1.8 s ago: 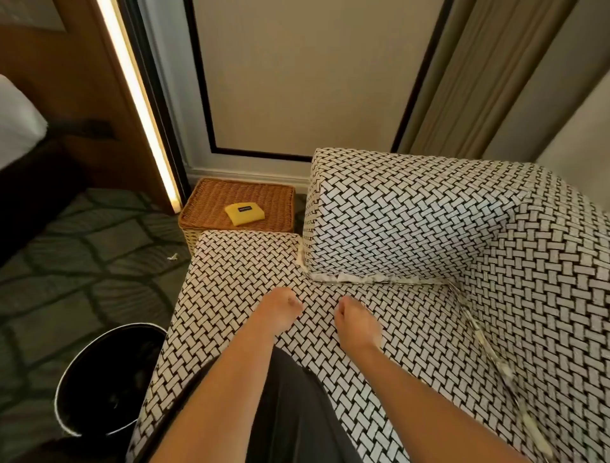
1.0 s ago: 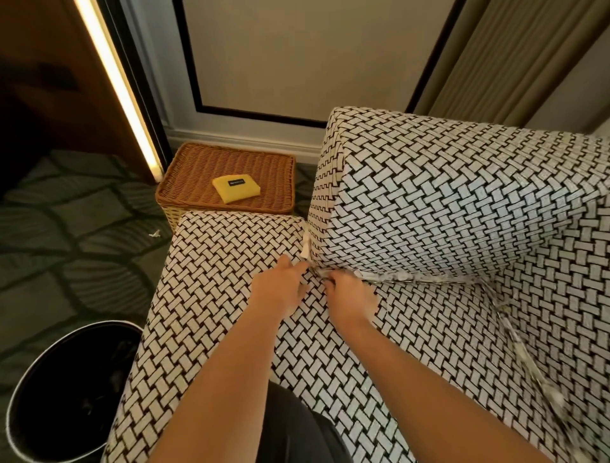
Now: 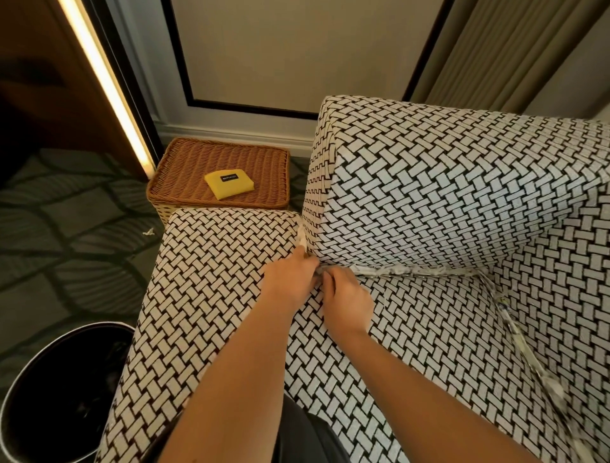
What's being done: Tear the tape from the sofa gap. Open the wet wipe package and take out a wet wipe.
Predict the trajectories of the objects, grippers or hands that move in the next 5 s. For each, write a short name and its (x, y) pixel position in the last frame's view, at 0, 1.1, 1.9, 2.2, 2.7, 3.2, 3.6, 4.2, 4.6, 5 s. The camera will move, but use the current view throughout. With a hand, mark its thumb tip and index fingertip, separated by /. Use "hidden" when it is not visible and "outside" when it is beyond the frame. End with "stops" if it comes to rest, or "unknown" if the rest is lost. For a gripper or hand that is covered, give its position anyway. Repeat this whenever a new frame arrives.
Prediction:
yellow zip pouch: (229, 182) (229, 182) (229, 182) (225, 186) (212, 179) (235, 256) (287, 294) (343, 319) (405, 414) (346, 375)
left hand: (319, 271)/(311, 261) (225, 268)/(236, 284) (213, 190)/(214, 214) (207, 189)/(217, 210) (198, 200)/(214, 215) (215, 268)/(241, 283) (254, 297)/(239, 286) (301, 377)/(297, 338) (373, 456)/(351, 414) (398, 357)/(370, 320)
right hand: (326, 271)/(327, 274) (256, 268)/(248, 277) (235, 176)/(252, 178) (232, 188)/(248, 189) (225, 173)/(227, 186) (254, 256)/(251, 269) (310, 308)/(293, 327) (401, 337)/(386, 306) (467, 335)/(443, 395) (362, 358)/(352, 399)

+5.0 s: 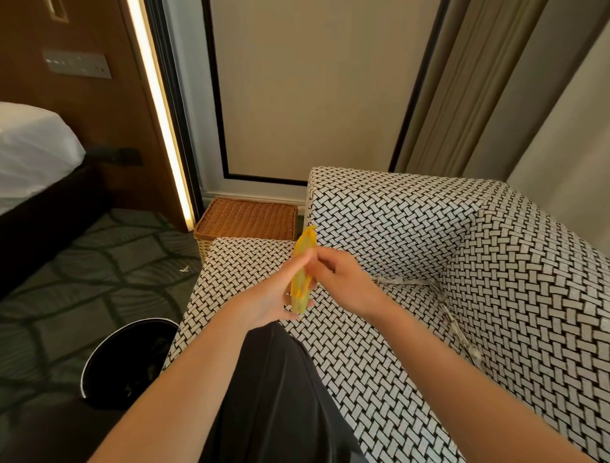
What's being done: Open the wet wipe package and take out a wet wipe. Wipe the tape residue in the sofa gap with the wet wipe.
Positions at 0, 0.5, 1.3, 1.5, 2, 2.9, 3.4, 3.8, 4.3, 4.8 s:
yellow zip pouch: (302, 270) (307, 271) (293, 282) (291, 278) (297, 283) (298, 283) (300, 285) stops
silver coin: hidden hidden hidden hidden hidden (325, 286) (314, 267) hidden hidden hidden
left hand: (316, 248)/(321, 264) (312, 254)/(301, 254) (286, 259)/(272, 274) (285, 252)/(274, 273) (293, 261)/(292, 288) (292, 258)/(287, 281) (293, 261)/(291, 284) (293, 263)/(285, 283) (295, 256)/(292, 286) (300, 263)/(297, 293)
right hand: (307, 258)/(303, 276) (313, 268)/(307, 270) (351, 286)/(347, 284) (336, 289)/(339, 282) (318, 278)/(326, 280) (330, 279)/(325, 285) (321, 269)/(315, 265) (336, 285)/(340, 277) (334, 277)/(338, 277) (333, 274)/(336, 276)

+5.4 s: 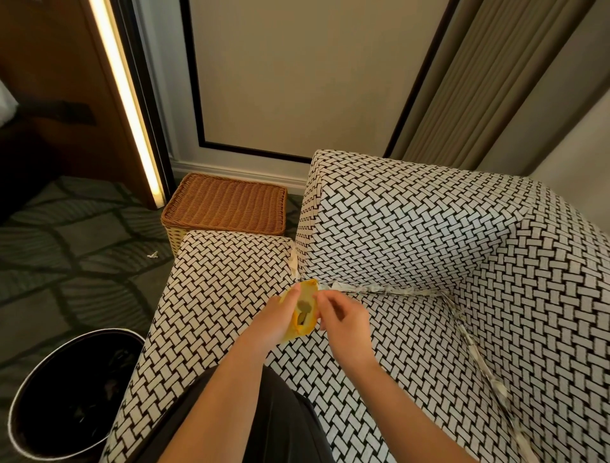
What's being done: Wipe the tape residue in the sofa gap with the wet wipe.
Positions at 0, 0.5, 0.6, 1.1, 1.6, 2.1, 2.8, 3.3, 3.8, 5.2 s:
yellow zip pouch: (302, 309) (304, 311) (304, 310) (306, 309) (305, 310) (306, 310) (309, 318) (313, 319) stops
left hand: (301, 280)/(296, 308) (299, 283)/(291, 303) (299, 282)/(290, 303) (304, 276)/(295, 303) (305, 276)/(298, 306) (303, 278)/(297, 304) (312, 281)/(311, 316) (310, 290)/(306, 313) stops
right hand: (318, 297)/(308, 300) (350, 308)/(357, 296) (348, 301)/(356, 289) (346, 290)/(355, 294) (344, 289)/(353, 294) (342, 293)/(349, 291) (315, 303)/(309, 311) (367, 296)/(365, 291) (362, 290)/(366, 294) (374, 312)/(378, 303)

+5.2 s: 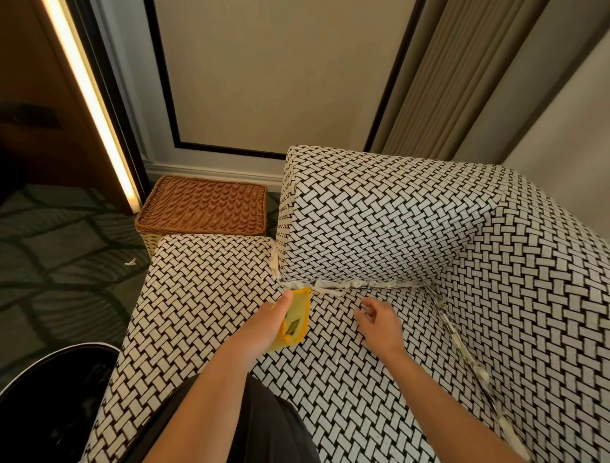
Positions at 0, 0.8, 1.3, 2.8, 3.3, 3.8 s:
right hand: (357, 308)/(361, 298) (355, 285)/(367, 294) (351, 281)/(370, 289) (372, 301)/(380, 292) (368, 285)/(377, 291) (364, 295)/(360, 304)

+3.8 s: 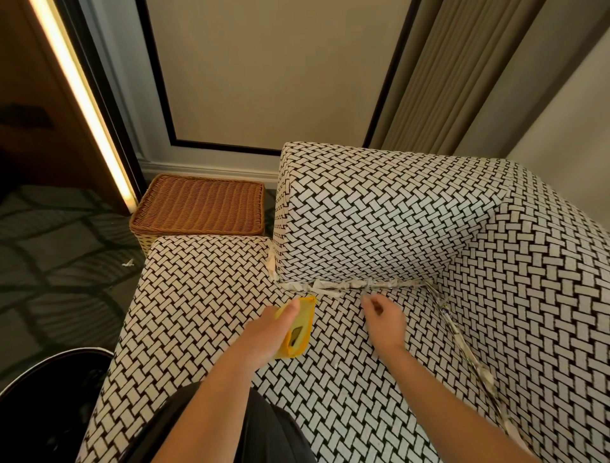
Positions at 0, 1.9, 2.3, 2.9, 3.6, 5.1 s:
yellow zip pouch: (297, 327) (337, 324) (336, 327) (335, 331) (344, 345) (339, 323)
left hand: (297, 292)/(286, 323) (328, 290)/(332, 300) unknown
right hand: (363, 296)/(359, 305) (388, 283)/(394, 289) (385, 284)/(390, 289) (397, 303)/(392, 315) (370, 311)/(351, 322) (402, 294)/(406, 292)

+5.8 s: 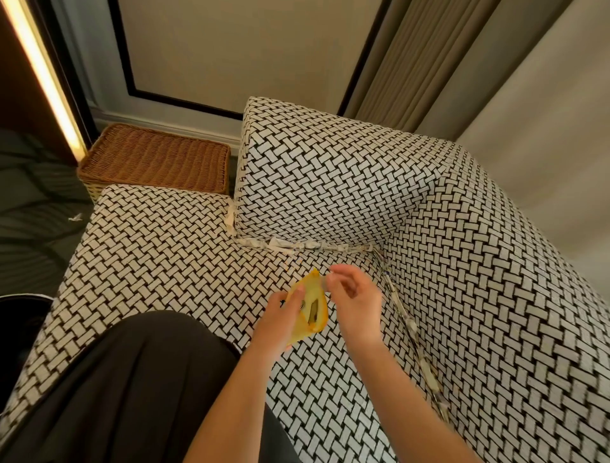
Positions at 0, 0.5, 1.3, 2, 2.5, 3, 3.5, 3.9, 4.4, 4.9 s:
yellow zip pouch: (310, 306) (309, 305) (306, 298) (309, 297) (313, 301) (309, 297) (308, 295) (310, 293) (310, 295) (313, 310)
silver coin: hidden hidden hidden (371, 254) (325, 279) hidden hidden hidden hidden hidden
left hand: (299, 282)/(296, 292) (298, 279)/(300, 291) (296, 274)/(304, 293) (299, 274)/(305, 290) (303, 274)/(311, 287) (299, 274)/(306, 293) (297, 272)/(308, 296) (299, 272)/(310, 294) (297, 272)/(310, 293) (301, 288)/(310, 298)
right hand: (329, 276)/(327, 269) (357, 280)/(363, 268) (372, 256)/(375, 255) (371, 258)/(370, 261) (327, 276)/(320, 278) (352, 264)/(365, 258) (358, 256)/(371, 252) (363, 257)/(362, 252) (357, 260)/(360, 259) (346, 283)/(340, 294)

